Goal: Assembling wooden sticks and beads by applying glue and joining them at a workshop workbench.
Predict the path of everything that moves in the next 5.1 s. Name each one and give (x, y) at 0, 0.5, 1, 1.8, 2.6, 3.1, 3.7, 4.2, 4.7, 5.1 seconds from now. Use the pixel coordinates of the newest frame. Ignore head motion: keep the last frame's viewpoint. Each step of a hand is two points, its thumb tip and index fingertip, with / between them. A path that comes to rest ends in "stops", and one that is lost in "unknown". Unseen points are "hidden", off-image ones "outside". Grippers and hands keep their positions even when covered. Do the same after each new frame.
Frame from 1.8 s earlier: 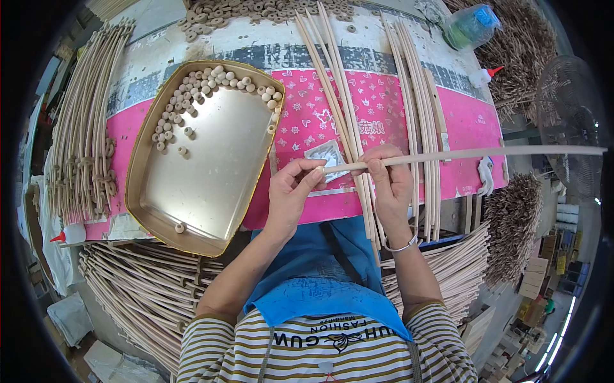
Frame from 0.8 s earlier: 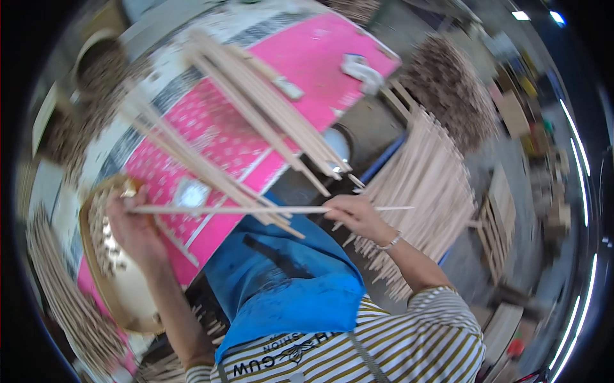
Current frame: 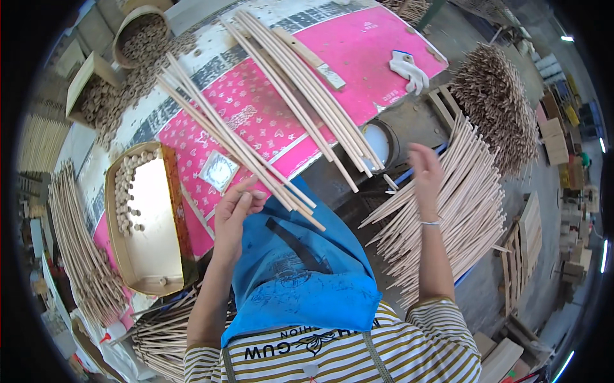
long wooden stick: hidden hidden (248, 50) (252, 51) (265, 54) (261, 79) (261, 82) (287, 108) (332, 110) (341, 153)
round wooden bead: hidden hidden hidden (202, 200) (206, 188) (216, 176) (216, 182) (217, 189) (216, 171) (181, 160)
left hand: (249, 194)/(256, 179) (133, 208)/(132, 198) (133, 180)/(127, 178) (199, 204)/(202, 192) (202, 190)/(205, 181) (210, 180)/(217, 170) (211, 184)/(216, 174) (216, 190)/(215, 182) (215, 173)/(214, 165) (178, 158)/(182, 147)
right hand: (412, 155)/(412, 147) (356, 146)/(353, 148) (223, 145)/(227, 146) (224, 131)/(227, 135) (231, 122)/(230, 131) (242, 112)/(236, 125) (237, 125)/(233, 139) (244, 145)/(238, 153) (265, 140)/(256, 145) (244, 179)/(237, 180)

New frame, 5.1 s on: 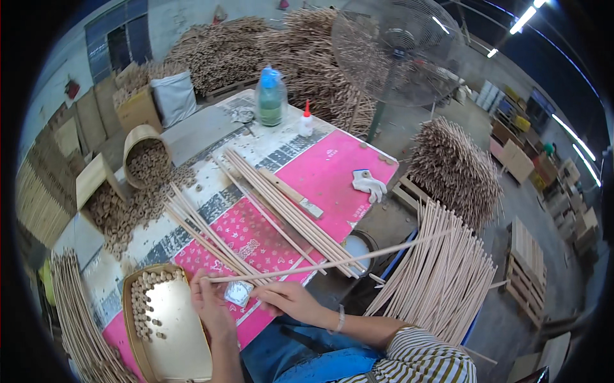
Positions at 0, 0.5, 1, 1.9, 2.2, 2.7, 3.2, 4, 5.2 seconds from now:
long wooden stick: (328, 265) (290, 302) (278, 293) hidden hidden hidden hidden hidden hidden
long wooden stick: (269, 218) (269, 218) (269, 218) (269, 218) (269, 218) (265, 218) (255, 209) (236, 212) (263, 204)
round wooden bead: (204, 281) (160, 265) (174, 211) hidden hidden hidden hidden hidden hidden
round wooden bead: hidden hidden hidden hidden hidden hidden hidden (243, 322) (231, 295)
left hand: (202, 279)/(204, 270) (158, 261)/(162, 252) (183, 213)/(181, 190) (165, 317)/(157, 306) (161, 323)/(147, 316) (152, 324)/(147, 318) (213, 319)/(213, 313) (243, 323)/(243, 318) (227, 297)/(229, 289)
right hand: (263, 293)/(256, 295) (349, 313)/(345, 306) (354, 323)/(344, 330) (319, 276)/(318, 264) (293, 279)/(291, 267) (300, 262)/(297, 257) (293, 264)/(292, 274) (235, 281)/(235, 278) (234, 263)/(234, 264)

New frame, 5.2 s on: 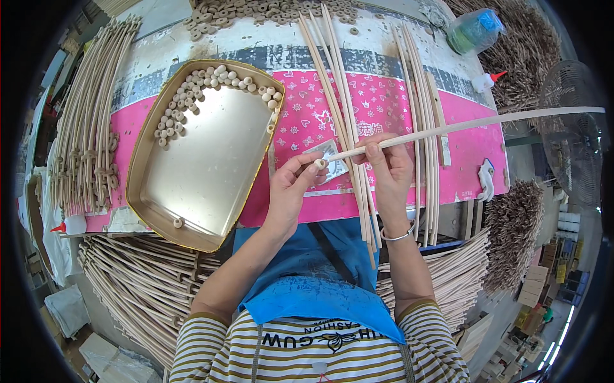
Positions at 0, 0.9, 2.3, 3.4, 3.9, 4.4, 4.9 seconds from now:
long wooden stick: (459, 126) (447, 206) hidden hidden hidden hidden hidden
long wooden stick: (414, 120) (414, 120) (414, 120) (448, 119) (420, 95) (465, 131) (462, 140)
round wooden bead: hidden hidden hidden hidden (277, 172) (312, 155) (331, 156)
left hand: (315, 164)/(321, 155) (321, 163)/(325, 146) (332, 183)/(341, 166) (202, 96)/(200, 91) (276, 178)/(283, 162) (313, 159)/(316, 149) (327, 157)/(333, 148)
right hand: (370, 144)/(366, 143) (360, 172)/(356, 165) (454, 269)/(461, 266) (357, 143)/(357, 140) (333, 147)/(335, 146) (392, 135)/(386, 135) (402, 140)/(393, 139)

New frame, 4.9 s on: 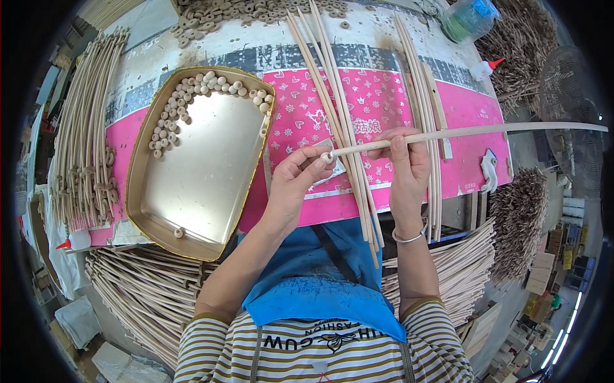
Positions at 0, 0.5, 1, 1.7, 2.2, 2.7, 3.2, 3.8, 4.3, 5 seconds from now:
long wooden stick: (462, 132) (458, 172) (439, 189) (365, 220) hidden hidden hidden hidden hidden hidden
long wooden stick: hidden hidden hidden hidden hidden hidden (341, 97) (452, 79) (425, 86) (452, 109)
round wooden bead: (326, 157) (320, 158) (314, 152) (252, 92) hidden hidden hidden hidden hidden hidden
round wooden bead: hidden hidden hidden hidden hidden hidden hidden hidden (291, 203) (305, 167)
left hand: (322, 159)/(328, 149) (315, 159)/(323, 150) (329, 160)/(326, 137) (247, 79)/(269, 73) (374, 191)/(384, 181) (278, 189)/(287, 173) (195, 114)/(193, 103) (222, 93)/(220, 86) (287, 205)/(291, 192) (302, 167)/(306, 160)
right hand: (398, 137)/(389, 137) (382, 160)/(375, 158) (383, 171)/(370, 163) (395, 257)/(393, 251) (440, 287)/(441, 288) (376, 209)/(381, 206) (363, 197)/(371, 192) (408, 171)/(405, 168) (334, 144)/(337, 142) (364, 136)/(361, 135)

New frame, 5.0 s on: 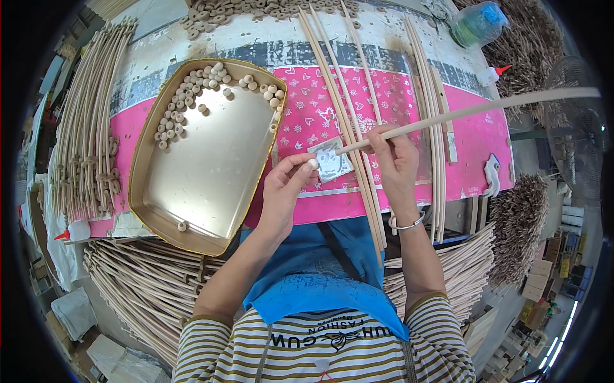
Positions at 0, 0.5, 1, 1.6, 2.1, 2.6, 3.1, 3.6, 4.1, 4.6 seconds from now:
long wooden stick: (460, 113) (462, 133) (460, 155) (451, 197) (406, 207) (400, 234) (452, 284) (456, 287) hidden hidden
long wooden stick: (371, 88) (371, 88) (371, 88) (371, 88) (371, 88) (371, 88) (371, 88) (371, 88) (371, 88) (390, 117)
round wooden bead: (313, 164) (324, 158) (323, 162) (321, 159) (282, 136) (332, 108) (479, 232) (504, 263) hidden hidden
left hand: (310, 164)/(315, 157) (317, 160)/(324, 151) (316, 164)/(324, 154) (318, 162)/(327, 152) (301, 139)/(298, 118) (332, 97)/(342, 86) (365, 182)/(366, 165) (348, 181)/(352, 166) (335, 196)/(339, 180) (221, 158)/(228, 142)
right hand: (374, 135)/(370, 134) (386, 141)/(379, 140) (382, 155)/(374, 152) (383, 175)/(375, 170) (423, 228)/(437, 215) (408, 263)/(406, 259) (430, 293)/(434, 296) (420, 302)/(421, 305) (450, 286)/(456, 283) (394, 187)/(398, 186)

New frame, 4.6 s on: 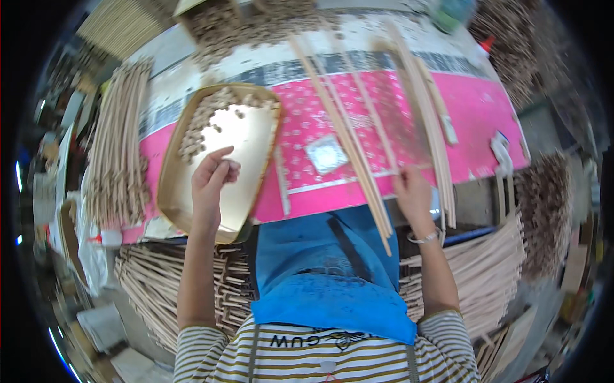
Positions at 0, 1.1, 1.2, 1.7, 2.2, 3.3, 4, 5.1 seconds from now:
long wooden stick: (370, 107) (392, 68) (400, 73) (396, 72) (423, 90) (447, 175) (374, 188) (455, 139)
round wooden bead: hidden (315, 193) (317, 187) (311, 180) (326, 168) (310, 162) (229, 112) (421, 42)
bunch of wooden sticks: (430, 120) (430, 120) (430, 120) (430, 120) (430, 120) (430, 120) (430, 120) (417, 117)
left hand: (228, 163)/(233, 150) (302, 188)/(301, 175) (304, 184)/(303, 175) (303, 177)/(303, 168) (316, 168)/(316, 160) (313, 157)/(314, 143) (222, 98)/(237, 91) (309, 185)/(317, 170)
right hand: (395, 176)/(400, 175) (327, 142)/(329, 142) (333, 140)/(334, 140) (330, 142)/(331, 142) (365, 121)/(358, 126) (359, 160)/(350, 159) (417, 228)/(417, 221) (425, 180)/(436, 163)

